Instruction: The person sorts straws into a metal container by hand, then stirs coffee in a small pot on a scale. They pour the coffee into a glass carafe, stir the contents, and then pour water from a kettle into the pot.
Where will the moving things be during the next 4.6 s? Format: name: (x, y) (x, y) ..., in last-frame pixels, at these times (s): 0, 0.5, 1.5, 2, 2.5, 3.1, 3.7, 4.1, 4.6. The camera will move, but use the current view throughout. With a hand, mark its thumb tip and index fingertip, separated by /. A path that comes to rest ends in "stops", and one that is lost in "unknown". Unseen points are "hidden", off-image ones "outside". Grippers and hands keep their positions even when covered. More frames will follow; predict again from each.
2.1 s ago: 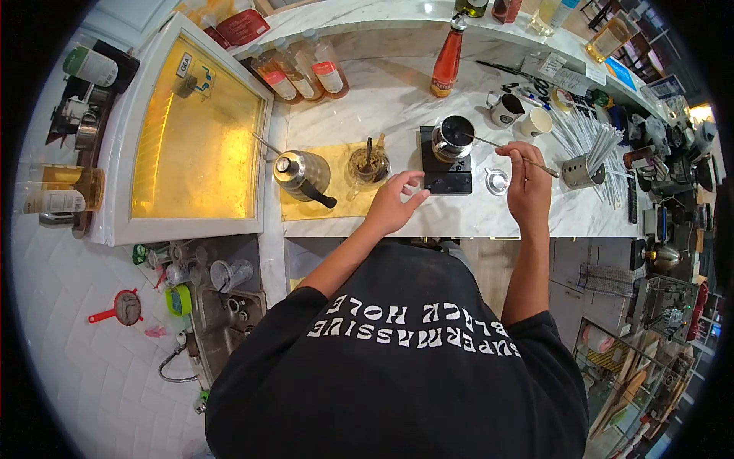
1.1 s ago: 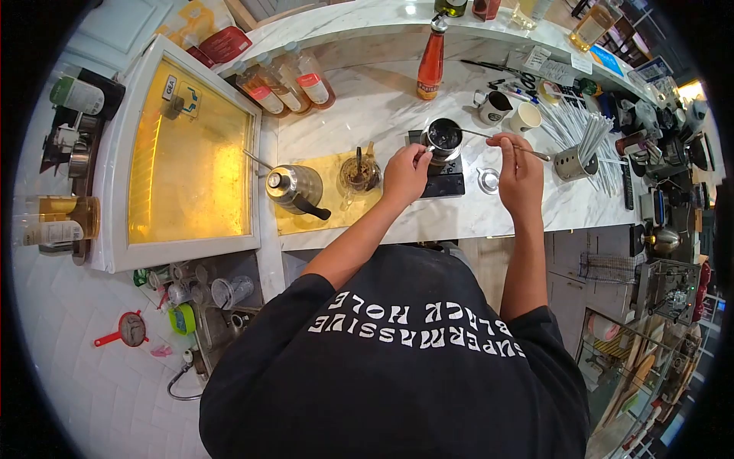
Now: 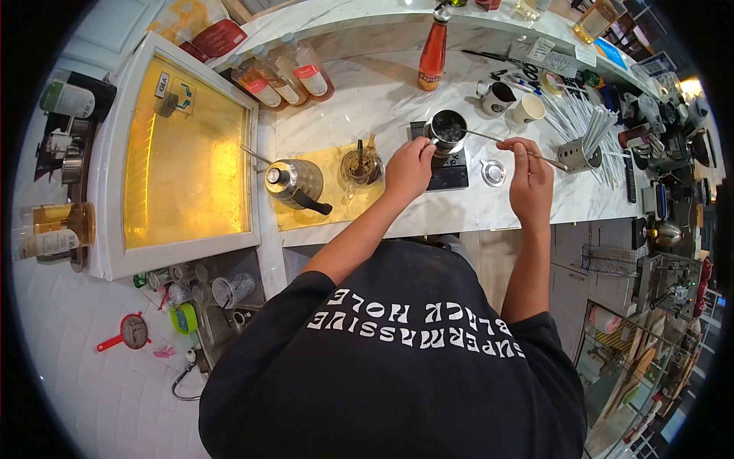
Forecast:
long metal bar spoon: (507, 143) (509, 144) (508, 140) (499, 135) (501, 141) (502, 134) (504, 133) (503, 126) (519, 122)
right hand: (519, 145)/(505, 145) (521, 144)/(507, 146) (518, 143)/(507, 143) (514, 136)/(502, 138) (513, 139)/(504, 140) (511, 136)/(508, 132) (516, 134)/(514, 131) (517, 130)/(513, 128) (536, 122)/(529, 123)

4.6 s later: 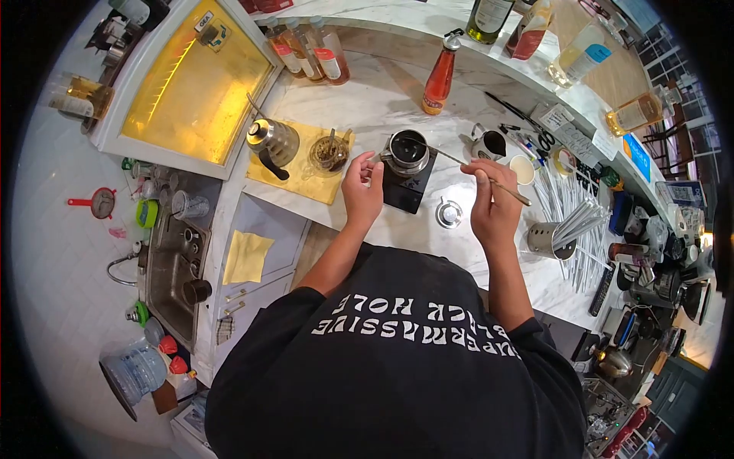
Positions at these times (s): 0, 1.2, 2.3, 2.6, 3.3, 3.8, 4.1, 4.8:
long metal bar spoon: (473, 169) (512, 173) (513, 160) stops
round steel lid: (448, 213) (448, 213) (438, 226) (427, 243) (440, 165) (410, 154) (408, 146) (423, 151)
left hand: (380, 165)/(374, 154) (434, 200)/(436, 193) (407, 231)/(408, 223) (403, 241)/(406, 234) (366, 213)/(367, 208) (349, 188)/(352, 182) (345, 186)/(348, 180) (366, 181)/(368, 170)
right hand: (476, 170)/(470, 168) (522, 180)/(516, 175) (425, 247)/(440, 220) (421, 267)/(426, 242) (443, 179)/(445, 157) (420, 172)/(411, 146) (411, 171)/(411, 142) (436, 194)/(446, 179)

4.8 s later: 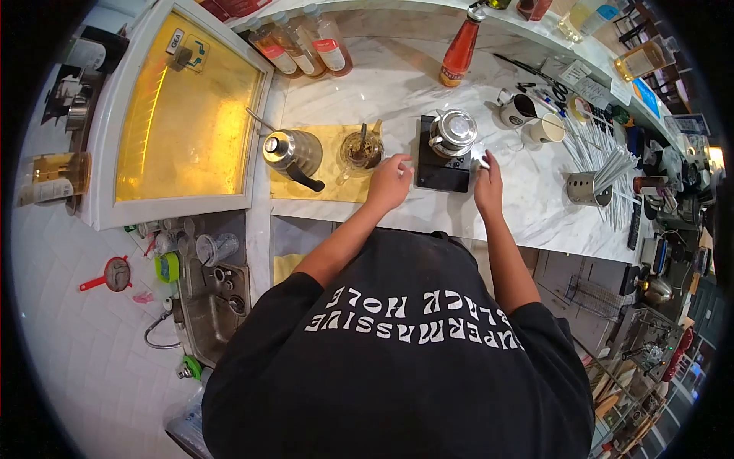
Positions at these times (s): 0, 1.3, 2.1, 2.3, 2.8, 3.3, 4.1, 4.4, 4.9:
round steel lid: (458, 127) (433, 167) (422, 171) (423, 171) (422, 171) (422, 171) (477, 172) (467, 188) (467, 189)
black digital scale: (444, 162) (426, 194) (417, 200) (417, 198) (412, 204) stops
small steel coffee filter pot: (453, 134) (432, 173) (420, 178) stops
left hand: (411, 171)/(410, 159) (402, 190)/(397, 177) (393, 196)/(388, 182) (394, 195)/(388, 184) (390, 210)/(383, 196) (384, 222)/(380, 210) (376, 208)/(374, 195) (374, 201)/(369, 186) (354, 178)/(341, 172)
right hand: (483, 168)/(486, 151) (455, 195)/(451, 184) (447, 201)/(443, 187) (446, 202)/(444, 187) (458, 215)/(459, 195) (431, 205)/(448, 170) (462, 179)/(479, 161) (458, 199)/(473, 178) (459, 197)/(482, 178)

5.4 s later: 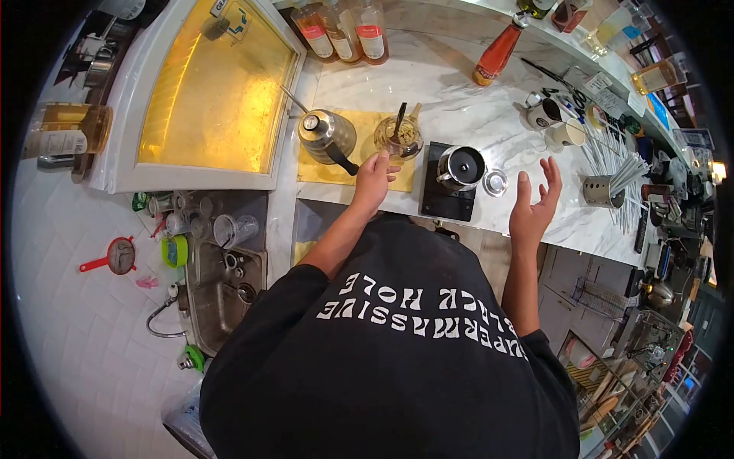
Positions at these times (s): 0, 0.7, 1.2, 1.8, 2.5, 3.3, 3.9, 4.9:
glass teapot with coffee grounds: (398, 138) (388, 145) (389, 147) (390, 152) (399, 150) (399, 154) (401, 153) (398, 138)
metal scooping spoon: (399, 119) (424, 167) (428, 179) (444, 181) (486, 172) (428, 184) (433, 192) (500, 186)
left hand: (385, 151)/(394, 155) (370, 182)/(367, 193) (369, 184)/(361, 193) (373, 187)/(367, 194) (383, 175)/(387, 178) (380, 187)/(376, 191) (382, 187)/(379, 188) (383, 167)/(384, 170)
right hand: (522, 173)/(548, 158) (415, 181)/(412, 159) (415, 185)/(410, 173) (437, 178)/(423, 168) (487, 193)/(486, 179) (425, 198)/(422, 183) (420, 189)/(410, 180) (503, 195)/(500, 184)

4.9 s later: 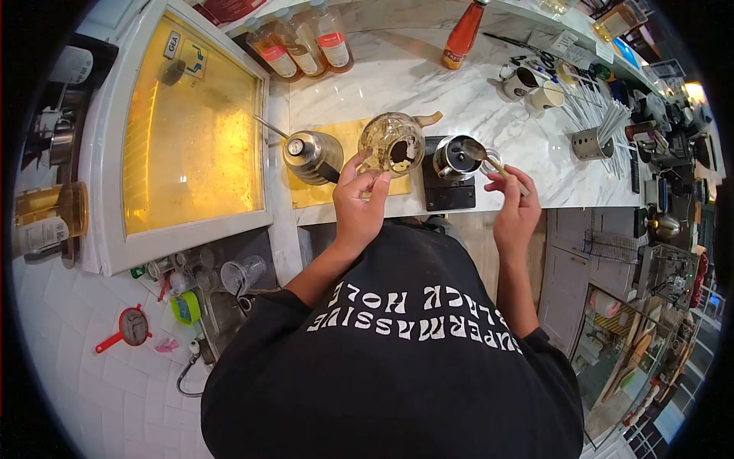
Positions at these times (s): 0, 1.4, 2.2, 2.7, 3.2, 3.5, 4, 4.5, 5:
glass teapot with coffee grounds: (391, 143) (392, 157) (393, 164) (400, 155) (413, 149) (418, 166) (423, 163) (440, 157) (444, 153)
metal scooping spoon: (495, 165) (413, 181) (422, 201) (456, 179) (497, 160) (497, 152) (519, 160) (476, 175) (482, 173)
left hand: (384, 177)/(385, 179) (383, 194)/(378, 202) (387, 202)/(384, 203) (397, 193)/(393, 196) (416, 186)/(414, 181) (422, 202)/(421, 201) (429, 198)/(427, 197) (447, 194)/(443, 194) (450, 190)/(447, 187)
right hand: (509, 177)/(502, 166) (434, 202)/(425, 187) (434, 199)/(418, 193) (478, 179)/(459, 171) (514, 174)/(506, 161) (514, 178)/(509, 163) (536, 182)/(538, 174) (491, 188)/(489, 178) (494, 182)/(492, 171)

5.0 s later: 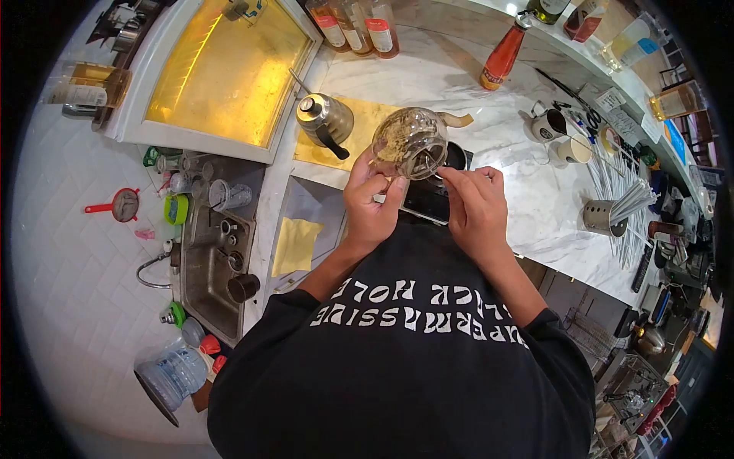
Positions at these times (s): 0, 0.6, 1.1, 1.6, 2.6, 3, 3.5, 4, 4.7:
glass teapot with coffee grounds: (409, 142) (420, 151) (422, 151) (401, 142) (410, 149) (410, 137) (402, 133) (392, 134) (376, 124)
metal scooping spoon: (434, 170) (440, 191) (467, 179) (481, 166) (449, 179) (428, 164) (415, 170) (417, 161) (463, 162)
left hand: (401, 178)/(403, 175) (410, 185)/(410, 182) (412, 184)/(415, 177) (397, 172)/(398, 175) (398, 181)/(402, 177) (394, 168)/(394, 170) (381, 165)/(383, 168) (373, 166)/(374, 165) (361, 154)/(363, 149)
right hand: (447, 185)/(443, 171) (447, 200)/(444, 190) (485, 178)/(468, 172) (496, 176)/(489, 166) (465, 211)/(465, 193) (445, 191)/(438, 166) (423, 184)/(417, 172) (438, 164)/(424, 157) (473, 186)/(474, 169)

